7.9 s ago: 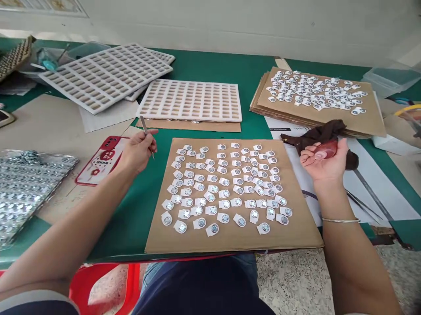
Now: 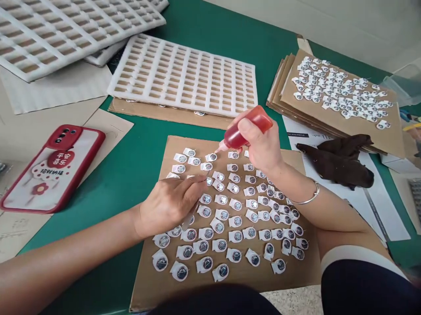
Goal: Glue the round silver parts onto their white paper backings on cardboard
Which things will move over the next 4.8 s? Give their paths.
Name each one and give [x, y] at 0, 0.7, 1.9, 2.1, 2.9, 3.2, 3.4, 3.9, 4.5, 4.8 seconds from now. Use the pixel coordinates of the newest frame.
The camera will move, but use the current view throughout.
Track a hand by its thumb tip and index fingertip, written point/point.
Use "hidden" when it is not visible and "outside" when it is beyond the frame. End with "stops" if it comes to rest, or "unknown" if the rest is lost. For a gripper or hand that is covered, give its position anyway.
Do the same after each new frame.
red glue squeeze bottle: [246, 128] [237, 138] [224, 149] [225, 148] [225, 147] [226, 145] [226, 144] [229, 144] [228, 148] [248, 129]
metal tweezers: [196, 178] [200, 177] [206, 173] [207, 172] [207, 173] [207, 174] [208, 173] [207, 174] [202, 174] [191, 182]
left hand: [198, 193]/[207, 187] [201, 187]/[207, 185] [202, 193]/[206, 189] [201, 193]/[205, 191] [202, 192]/[206, 190] [201, 193]/[205, 191] [201, 192]/[205, 191] [201, 189]/[208, 189] [200, 186]/[205, 188] [203, 178]/[204, 182]
right hand: [238, 120]/[234, 127] [222, 141]/[225, 138] [205, 159]/[213, 152] [206, 158]/[214, 151] [207, 159]/[214, 148] [208, 157]/[216, 147] [209, 155]/[216, 146] [210, 155]/[219, 145] [207, 162]/[218, 150] [232, 132]/[235, 120]

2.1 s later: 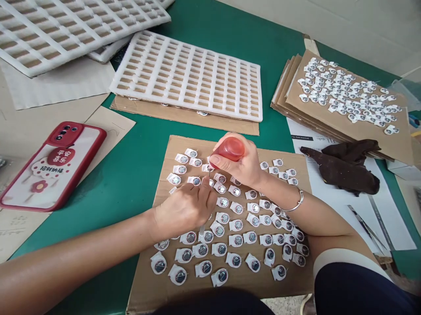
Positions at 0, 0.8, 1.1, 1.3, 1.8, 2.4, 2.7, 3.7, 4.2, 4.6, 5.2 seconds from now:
red glue squeeze bottle: [229, 151] [229, 149] [230, 148] [231, 146] [233, 146] [232, 151] [255, 131] [250, 169] [247, 170] [246, 174] [246, 175]
metal tweezers: [209, 174] [209, 175] [210, 175] [210, 175] [209, 176] [204, 176] [193, 184] [186, 181] stops
left hand: [203, 195]/[207, 193] [204, 194]/[207, 192] [203, 195]/[207, 194] [203, 194]/[207, 193] [203, 192]/[210, 192] [202, 189]/[206, 190] [206, 180]/[206, 185] [202, 180]/[205, 181] stops
right hand: [209, 160]/[217, 153] [211, 161]/[218, 150] [212, 159]/[220, 149] [212, 158]/[220, 148] [213, 157]/[222, 147] [210, 164]/[222, 152] [238, 134]/[241, 122] [238, 178]/[241, 162] [235, 178]/[239, 161] [233, 186]/[238, 166] [232, 184]/[238, 166]

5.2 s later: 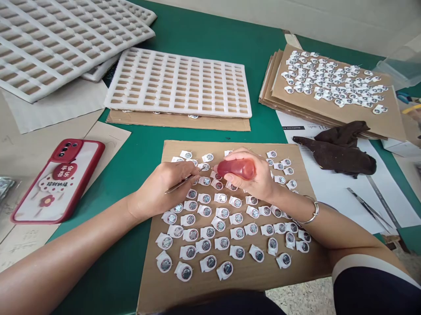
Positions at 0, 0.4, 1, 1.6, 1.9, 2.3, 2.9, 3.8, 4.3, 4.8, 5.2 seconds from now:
red glue squeeze bottle: [236, 168] [237, 164] [237, 164] [236, 164] [235, 166] [233, 166] [271, 121] [320, 96] [407, 79] [400, 148] [412, 146]
metal tweezers: [182, 181] [182, 181] [182, 180] [181, 179] [181, 179] [180, 179] [168, 143] [200, 139] [245, 121] [300, 98] [344, 104]
left hand: [196, 178]/[203, 177] [196, 177]/[203, 176] [194, 178]/[201, 178] [194, 178]/[200, 178] [194, 179]/[201, 178] [195, 178]/[201, 178] [190, 145]/[186, 146] [222, 141]/[217, 141] unknown
right hand: [225, 179]/[228, 161] [227, 173]/[229, 158] [228, 171]/[229, 159] [227, 171]/[228, 159] [227, 172]/[227, 159] [224, 176]/[224, 160] [280, 107]/[268, 114] [370, 65]/[312, 92] outside/[396, 77] outside/[395, 143] outside/[408, 141]

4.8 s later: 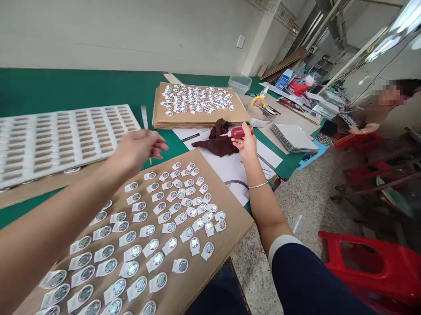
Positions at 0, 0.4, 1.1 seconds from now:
metal tweezers: [147, 131] [205, 118] [215, 125]
left hand: [160, 136]/[163, 144] [209, 127]/[206, 130] [219, 131]/[215, 133]

